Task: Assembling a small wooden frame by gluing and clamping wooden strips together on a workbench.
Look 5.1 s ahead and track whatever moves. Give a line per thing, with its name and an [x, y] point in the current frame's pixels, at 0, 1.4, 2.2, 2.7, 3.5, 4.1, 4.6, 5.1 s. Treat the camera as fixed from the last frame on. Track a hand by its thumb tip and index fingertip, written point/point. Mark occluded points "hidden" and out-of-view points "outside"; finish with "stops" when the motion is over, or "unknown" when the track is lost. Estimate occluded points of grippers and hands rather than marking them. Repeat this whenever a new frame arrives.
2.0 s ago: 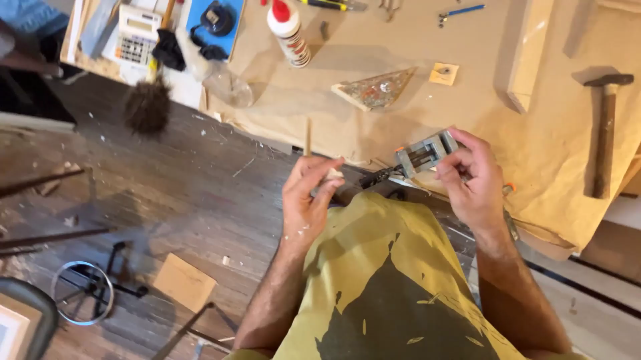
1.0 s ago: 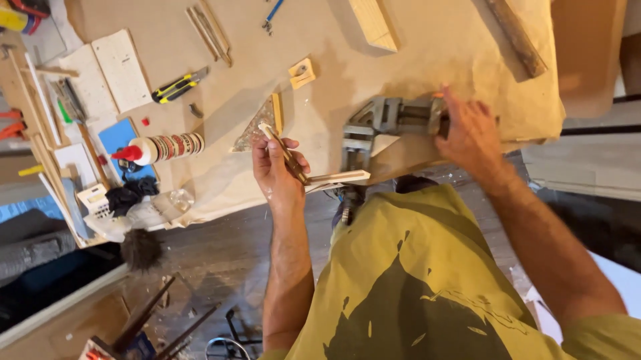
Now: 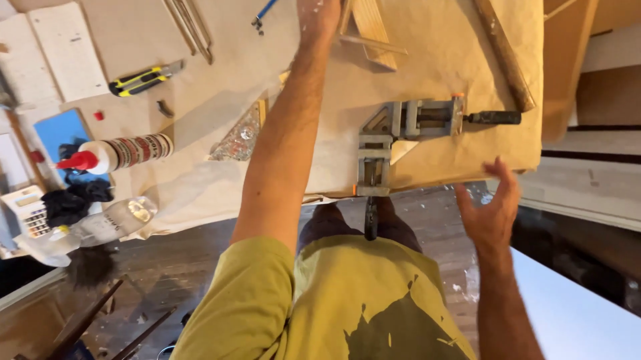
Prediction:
yellow and black utility knife: [143, 79] [219, 112] [458, 190] [435, 180] [414, 191] [420, 179] [420, 187] [421, 188]
left hand: outside/[336, 14] [221, 108]/[226, 93] [359, 209]/[369, 171] [364, 198]/[378, 153] [366, 173]/[376, 151] [365, 198]/[377, 154] [363, 192]/[378, 150] [364, 198]/[374, 149]
right hand: [460, 185]/[499, 161] [350, 241]/[348, 217] [428, 173]/[460, 155] [410, 160]/[429, 144] [392, 176]/[400, 163] [393, 168]/[403, 150] [398, 178]/[407, 161] [412, 173]/[421, 153]

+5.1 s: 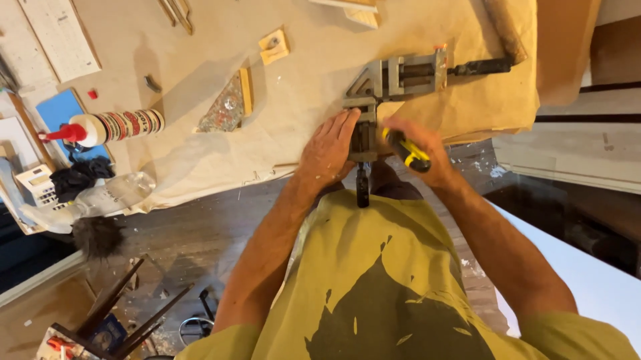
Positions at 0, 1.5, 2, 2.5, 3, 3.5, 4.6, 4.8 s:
L-shaped wooden frame piece: hidden hidden hidden hidden hidden [287, 100] [186, 177] [179, 168]
yellow and black utility knife: [405, 149] [236, 22] [157, 74] stops
left hand: [351, 163]/[356, 111] [175, 185]/[191, 208] [203, 172]/[215, 168] [292, 56]/[280, 76] outside [347, 132]/[363, 122] [245, 207]/[248, 194] [235, 190]/[240, 175]
right hand: [393, 133]/[400, 111] [204, 66]/[217, 24] [179, 76]/[172, 71] [440, 198]/[404, 182] [474, 238]/[443, 216] [451, 196]/[392, 159] [254, 276]/[277, 195] [264, 275]/[282, 206]

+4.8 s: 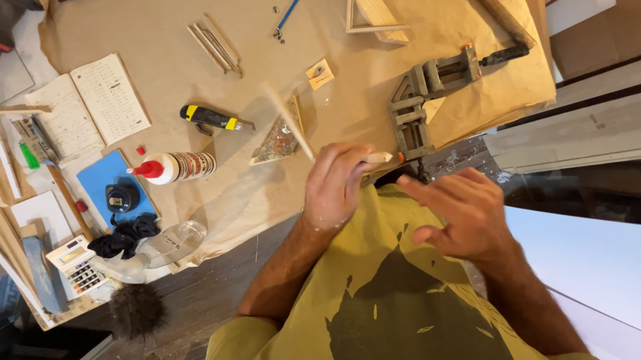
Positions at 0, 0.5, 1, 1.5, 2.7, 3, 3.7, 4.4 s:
L-shaped wooden frame piece: [309, 153] [294, 163] [298, 164] [311, 158] [319, 155] [317, 158] [382, 162] [259, 219]
left hand: [369, 162]/[372, 147] [368, 163]/[372, 155] [372, 165]/[376, 157] [375, 161]/[381, 155] [380, 178]/[373, 154] [383, 172]/[376, 150] [379, 150]/[385, 148] [288, 190]/[294, 183]
right hand: [417, 243]/[406, 177] [379, 233]/[397, 159] [376, 238]/[384, 167] [387, 243]/[390, 184] [369, 183]/[368, 169] [366, 176]/[368, 171] [382, 171]/[390, 178] [296, 154]/[278, 126]

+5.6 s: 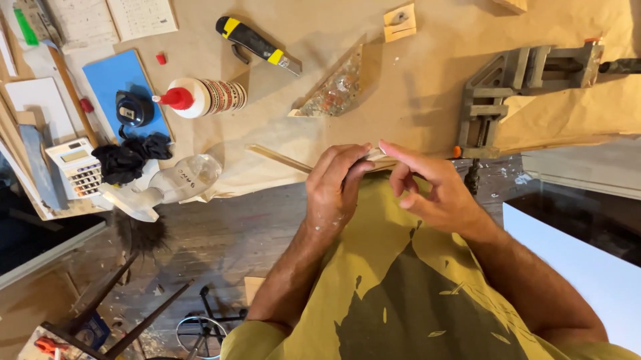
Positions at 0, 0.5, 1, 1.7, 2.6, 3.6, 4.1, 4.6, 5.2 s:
gray metal corner clamp: [505, 80] [505, 80] [505, 80] [505, 80] [496, 81] [487, 82] [472, 98] stops
L-shaped wooden frame piece: outside outside outside outside outside outside outside [536, 27] [552, 33]
L-shaped wooden frame piece: [304, 168] [308, 173] [312, 175] [333, 157] [490, 67] [496, 109] stops
left hand: [374, 161]/[370, 150] [374, 178]/[374, 164] [380, 186]/[380, 170] [390, 174]/[393, 157] [501, 97]/[505, 92] [511, 44]/[496, 6] outside [490, 28]/[512, 2] [514, 70]/[531, 56]
right hand: [399, 210]/[381, 148] [420, 202]/[422, 162] [423, 220]/[411, 168] [426, 170]/[418, 130] [489, 190]/[483, 219] [481, 172]/[483, 169] [496, 175]/[494, 171] [500, 170]/[496, 167] [497, 165]/[494, 161]

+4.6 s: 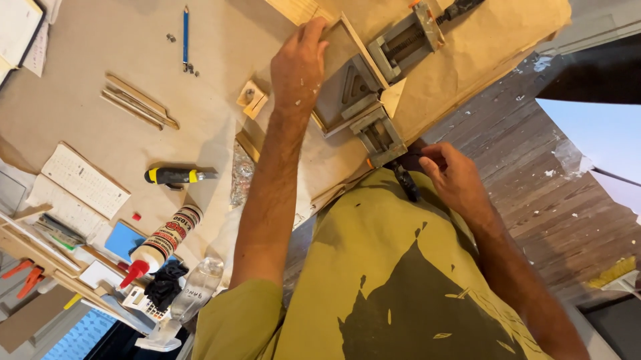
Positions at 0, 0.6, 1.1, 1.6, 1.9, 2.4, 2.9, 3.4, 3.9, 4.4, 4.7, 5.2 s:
gray metal corner clamp: [369, 86] [369, 86] [369, 86] [369, 86] [369, 86] [369, 86] [369, 86] [369, 86] [379, 97] stops
L-shaped wooden frame piece: [355, 38] [362, 48] [359, 44] [356, 56] [379, 72] [399, 86] [389, 90] [379, 95] stops
L-shaped wooden frame piece: [329, 133] [329, 133] [329, 133] [329, 133] [329, 133] [329, 133] [329, 133] [329, 133] [310, 139] [313, 137] [316, 132] [317, 133]
left hand: [331, 49]/[324, 27] [367, 80]/[371, 61] [378, 77]/[377, 63] [313, 40]/[326, 21] [352, 51]/[371, 44] [373, 68]/[379, 66] unknown
right hand: [422, 161]/[423, 153] [416, 159]/[418, 149] [410, 179]/[408, 174] [399, 185]/[396, 176] [396, 187]/[395, 178] [399, 190]/[398, 182] [400, 190]/[400, 185] [399, 194]/[408, 174] [395, 193]/[407, 176] [399, 198]/[419, 178] [411, 191]/[416, 183] [414, 187]/[409, 179]

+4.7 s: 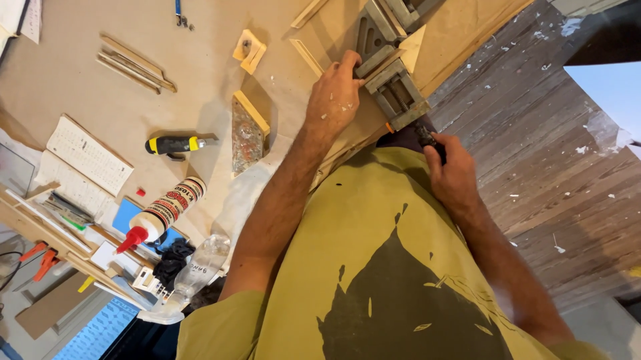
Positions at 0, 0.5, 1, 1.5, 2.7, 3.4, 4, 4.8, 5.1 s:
L-shaped wooden frame piece: [389, 16] [389, 16] [381, 0] [390, 12] stops
L-shaped wooden frame piece: [317, 70] [319, 75] [339, 95] [324, 69] [336, 93] stops
left hand: [353, 78]/[360, 67] [343, 86]/[360, 67] outside [346, 100]/[354, 87] [413, 112]/[427, 102] [386, 128]/[404, 97] [415, 107]/[425, 106] [411, 111]/[426, 106] [409, 109]/[426, 106]
right hand: [428, 148]/[433, 140] [431, 141]/[426, 135] [486, 87]/[477, 80] [421, 146]/[427, 125] [431, 138]/[421, 149] [420, 150]/[431, 133] [425, 145]/[426, 137] [421, 147]/[430, 135] [418, 148]/[433, 134]

